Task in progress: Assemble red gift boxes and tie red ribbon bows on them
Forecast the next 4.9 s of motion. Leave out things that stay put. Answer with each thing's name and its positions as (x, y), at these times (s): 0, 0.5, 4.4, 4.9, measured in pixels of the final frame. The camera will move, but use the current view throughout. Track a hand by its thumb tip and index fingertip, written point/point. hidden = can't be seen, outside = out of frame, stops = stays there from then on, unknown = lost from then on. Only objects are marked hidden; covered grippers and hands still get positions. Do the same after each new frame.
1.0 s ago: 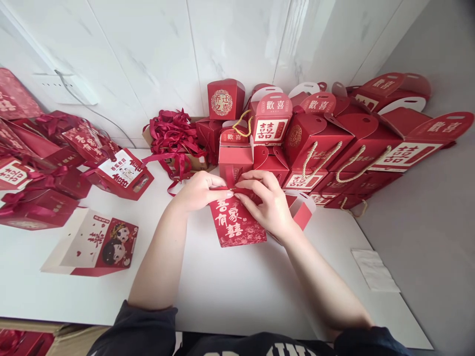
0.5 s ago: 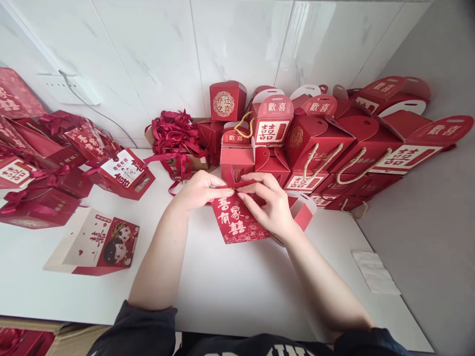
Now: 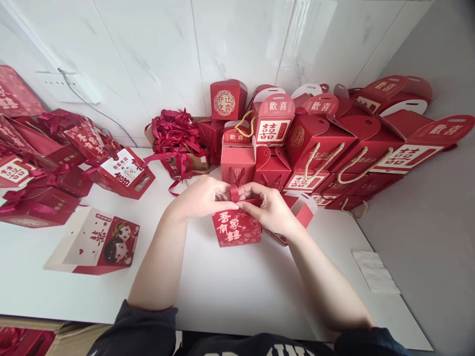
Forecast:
red gift box with gold calligraphy: (237, 223) (243, 231) (9, 94) (9, 94)
red and white cartoon couple gift box: (98, 243) (98, 243) (174, 220) (213, 223)
left hand: (240, 207)/(233, 206) (232, 224)/(238, 210) (168, 201)/(155, 204) (220, 217)/(223, 212)
right hand: (241, 203)/(236, 196) (253, 201)/(241, 198) (268, 199)/(261, 203) (231, 218)/(223, 211)

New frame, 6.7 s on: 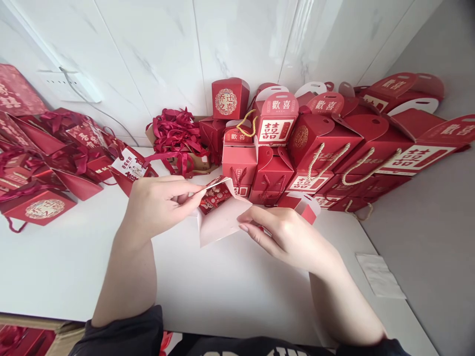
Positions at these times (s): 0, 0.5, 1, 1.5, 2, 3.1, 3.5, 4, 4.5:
red and white cartoon couple gift box: (222, 211) (222, 211) (233, 239) (232, 230) stops
short red strap handle: hidden hidden hidden hidden hidden hidden (174, 164) (216, 204) (222, 209)
left hand: (201, 192)/(202, 193) (204, 196)/(204, 198) (228, 230)/(236, 210) (223, 215)/(202, 220) (229, 218)/(215, 232) (180, 180)/(176, 178) (181, 169)/(179, 167) (233, 206)/(228, 213) (230, 209)/(231, 212)
right hand: (248, 227)/(244, 227) (245, 225)/(246, 225) (237, 227)/(227, 200) (247, 220)/(245, 223) (252, 219)/(248, 231) (240, 217)/(253, 229) (241, 215)/(249, 227) (242, 209)/(237, 207) (244, 211)/(237, 207)

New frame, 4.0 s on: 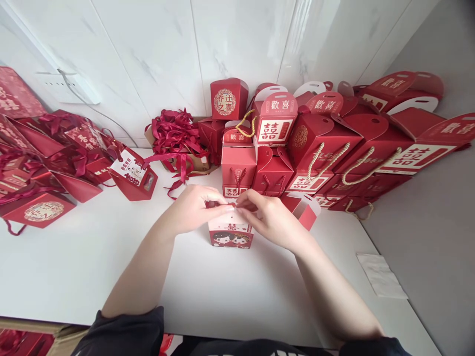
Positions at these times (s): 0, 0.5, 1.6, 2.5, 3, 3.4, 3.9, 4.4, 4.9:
red and white cartoon couple gift box: (231, 228) (232, 231) (233, 226) (231, 211) (231, 211) (231, 211) (231, 211) (231, 211) (233, 222)
short red strap handle: (215, 205) (221, 210) (262, 183) (279, 212) (258, 198) (237, 203) (250, 193) (239, 180) (231, 187)
left hand: (232, 207)/(228, 214) (230, 210)/(231, 214) (225, 202)/(227, 209) (247, 217)/(242, 239) (232, 218)/(242, 221) (238, 216)/(239, 229) (241, 215)/(247, 228) (228, 196)/(226, 196) (240, 218)/(235, 199)
right hand: (242, 210)/(237, 208) (244, 212)/(236, 208) (249, 211)/(251, 207) (251, 234)/(258, 233) (245, 223)/(248, 226) (248, 217)/(244, 220) (254, 220)/(253, 211) (252, 200)/(254, 200) (237, 200)/(241, 203)

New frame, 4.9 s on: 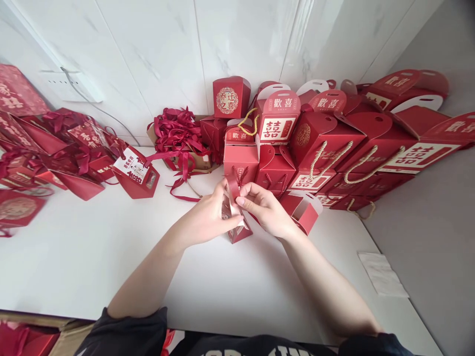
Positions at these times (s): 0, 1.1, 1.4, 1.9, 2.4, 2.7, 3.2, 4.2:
red and white cartoon couple gift box: (236, 219) (233, 224) (232, 225) (228, 224) (226, 226) (228, 229) (238, 237) (235, 239)
short red strap handle: (233, 185) (240, 178) (233, 195) (217, 208) (210, 203) (215, 198) (227, 209) (229, 215)
left hand: (242, 215)/(237, 197) (228, 211)/(235, 205) (229, 209)/(226, 219) (221, 212)/(219, 221) (221, 214)/(218, 222) (228, 221)/(226, 220) (233, 229)/(233, 228) (231, 230)/(221, 227)
right hand: (239, 198)/(243, 200) (243, 193)/(242, 192) (240, 202)/(238, 202) (233, 213)/(231, 216) (231, 212)/(232, 208) (232, 217)/(233, 222) (239, 205)/(226, 200) (238, 218)/(232, 225)

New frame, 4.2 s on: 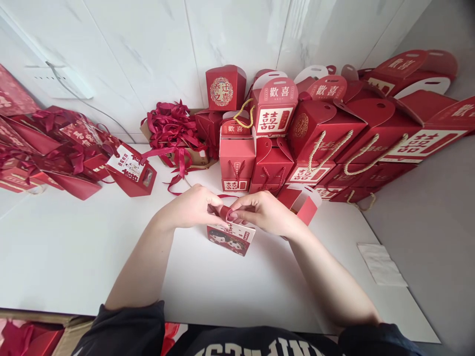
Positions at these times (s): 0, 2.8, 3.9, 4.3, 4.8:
red and white cartoon couple gift box: (230, 235) (230, 238) (222, 219) (232, 217) (235, 217)
short red strap handle: (225, 212) (224, 215) (232, 196) (229, 192) (234, 190)
left hand: (227, 226)/(217, 224) (225, 225)/(223, 227) (226, 200)/(217, 207) (229, 200)/(230, 199) (234, 202)/(231, 202)

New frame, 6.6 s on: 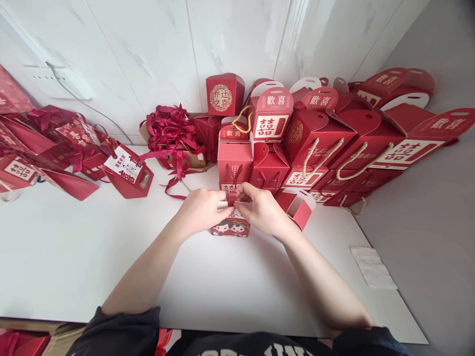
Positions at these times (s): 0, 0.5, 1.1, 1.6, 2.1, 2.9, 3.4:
left hand: (231, 208)/(223, 210) (227, 205)/(219, 211) (222, 209)/(213, 212) (219, 210)/(213, 217) (229, 216)/(219, 217) (222, 214)/(217, 216) (223, 210)/(205, 211)
right hand: (241, 205)/(239, 203) (239, 206)/(234, 202) (233, 210)/(235, 211) (236, 211)/(236, 216) (234, 211)/(233, 209) (236, 204)/(237, 208) (232, 210)/(230, 213)

